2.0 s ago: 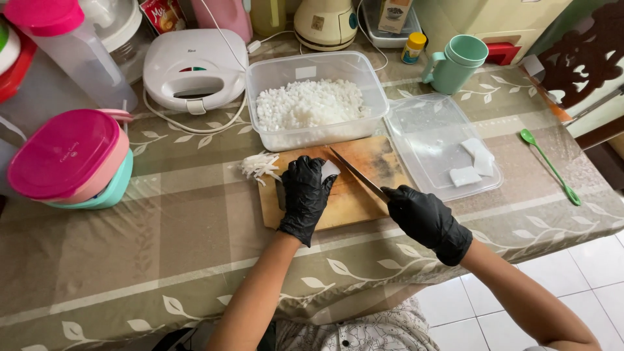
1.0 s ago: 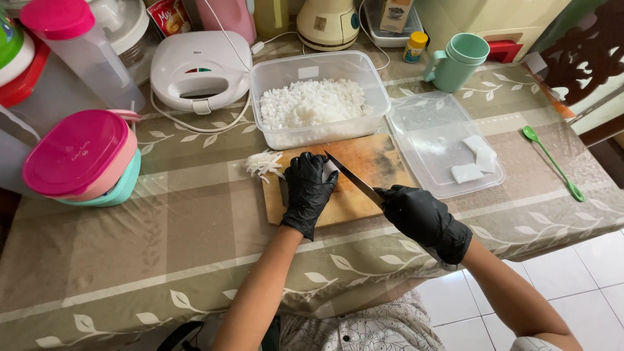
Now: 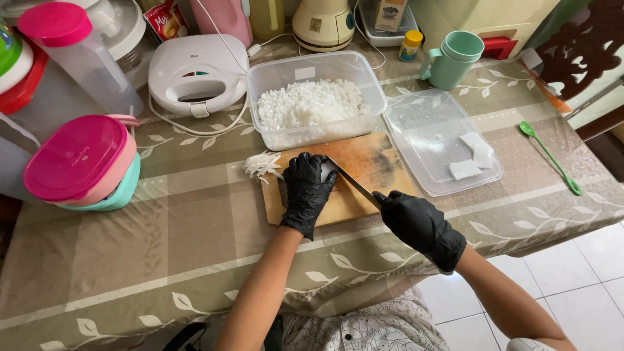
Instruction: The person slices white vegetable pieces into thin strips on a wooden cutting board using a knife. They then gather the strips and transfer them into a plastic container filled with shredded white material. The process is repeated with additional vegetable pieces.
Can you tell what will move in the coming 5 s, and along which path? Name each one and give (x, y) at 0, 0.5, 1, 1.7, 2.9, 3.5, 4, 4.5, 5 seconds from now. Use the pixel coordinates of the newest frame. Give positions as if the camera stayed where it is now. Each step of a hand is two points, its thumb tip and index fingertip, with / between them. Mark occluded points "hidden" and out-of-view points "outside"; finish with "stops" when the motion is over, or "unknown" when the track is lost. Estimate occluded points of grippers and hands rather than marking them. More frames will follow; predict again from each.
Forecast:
kitchen knife: (367, 194) (362, 189) (355, 185) (361, 189) (359, 192) (355, 192) stops
left hand: (334, 171)/(320, 157) (330, 172)/(317, 159) (331, 172)/(315, 159) (328, 175)/(316, 162) (327, 176)/(315, 164) (327, 177)/(312, 165) (327, 178)/(311, 166) stops
right hand: (385, 214)/(381, 196) (382, 212)/(376, 201) (369, 206)/(364, 193) (377, 211)/(373, 200) (377, 214)/(370, 199) (373, 213)/(364, 194) (374, 215)/(367, 200) (377, 215)/(367, 198) (373, 217)/(367, 205)

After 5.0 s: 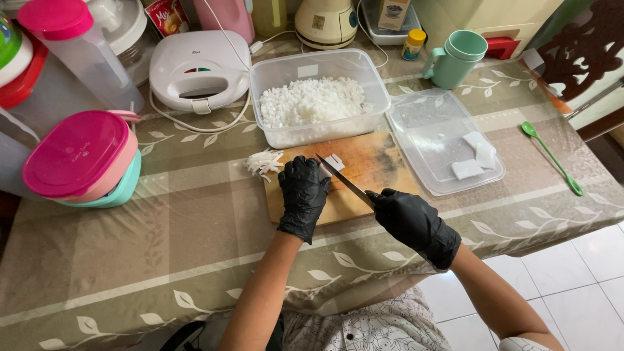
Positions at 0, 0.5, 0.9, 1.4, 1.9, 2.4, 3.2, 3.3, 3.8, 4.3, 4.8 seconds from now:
kitchen knife: (358, 192) (355, 195) (349, 188) (355, 194) (360, 198) (358, 196) (349, 192) (354, 196) (355, 193) (351, 195) (342, 189)
right hand: (377, 216)/(372, 204) (373, 216)/(363, 196) (365, 208)/(358, 192) (374, 214)/(366, 198) (380, 221)/(369, 203) (380, 220)/(378, 214) (368, 215)/(364, 202) (377, 222)/(373, 216) (378, 221)/(378, 218) (371, 217)/(364, 202) (365, 212)/(357, 195)

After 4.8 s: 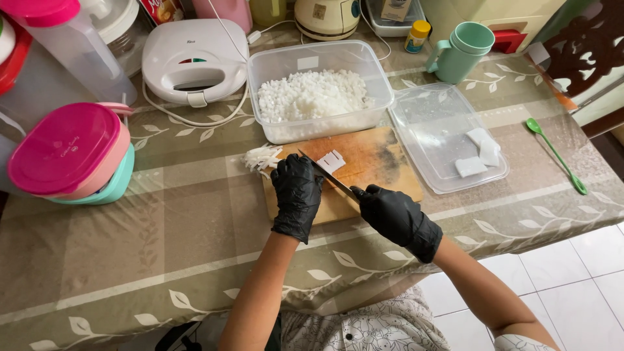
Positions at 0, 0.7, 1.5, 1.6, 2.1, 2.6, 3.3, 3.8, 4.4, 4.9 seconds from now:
kitchen knife: (342, 187) (353, 194) (351, 194) (351, 195) (343, 189) (349, 191) (367, 183) (364, 184) stops
left hand: (319, 179)/(305, 165) (320, 179)/(305, 161) (316, 177)/(304, 163) (317, 178)/(304, 162) (317, 177)/(303, 162) (317, 178)/(304, 165) (310, 136)/(301, 123) (320, 167)/(311, 152) (330, 172)/(309, 149) (332, 173)/(316, 150)
right hand: (365, 211)/(357, 193) (377, 220)/(367, 202) (374, 218)/(367, 203) (374, 217)/(365, 201) (365, 211)/(353, 192) (371, 215)/(363, 198) (389, 190)/(370, 177) (380, 182)/(354, 178) (353, 173)/(342, 156) (337, 171)/(330, 150)

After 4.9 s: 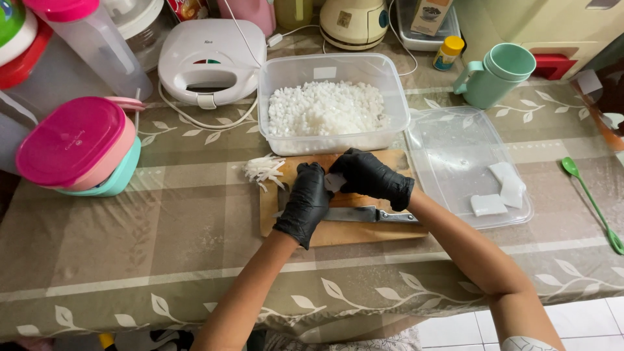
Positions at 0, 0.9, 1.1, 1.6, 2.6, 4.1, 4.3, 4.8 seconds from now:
bunch of white vegetable strips: (333, 181) (328, 184) (332, 181) (338, 102) (329, 185) (331, 188) (331, 187) (337, 153)
left hand: (333, 193)/(319, 167) (330, 189)/(320, 177) (337, 187)/(326, 175) (341, 109)/(333, 100) (333, 107)/(335, 96) (339, 198)/(326, 180) (338, 190)/(330, 180) (350, 165)/(340, 145)
right hand: (336, 194)/(331, 171) (324, 194)/(323, 178) (330, 183)/(328, 173) (340, 103)/(338, 96) (346, 113)/(346, 108) (336, 195)/(337, 184) (330, 193)/(334, 184) (341, 160)/(339, 147)

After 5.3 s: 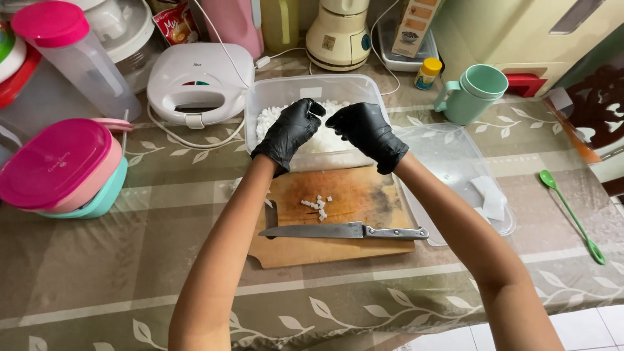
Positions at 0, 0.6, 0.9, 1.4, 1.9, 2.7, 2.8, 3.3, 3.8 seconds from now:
bunch of white vegetable strips: (317, 206) (317, 206) (320, 205) (326, 205) (328, 210) (330, 204) stops
left hand: (319, 120)/(324, 110) (310, 150)/(308, 137) (297, 163)/(294, 153) (303, 172)/(302, 164) (303, 174)/(303, 165) (290, 190)/(293, 171) (289, 189)/(291, 171) (319, 207)/(315, 186) (330, 210)/(329, 192)
right hand: (335, 129)/(329, 123) (317, 192)/(300, 189) (310, 222)/(300, 214) (333, 202)/(323, 193) (333, 218)/(319, 210) (327, 208)/(322, 198) (322, 207)/(319, 197) (323, 133)/(316, 129) (328, 134)/(316, 133)

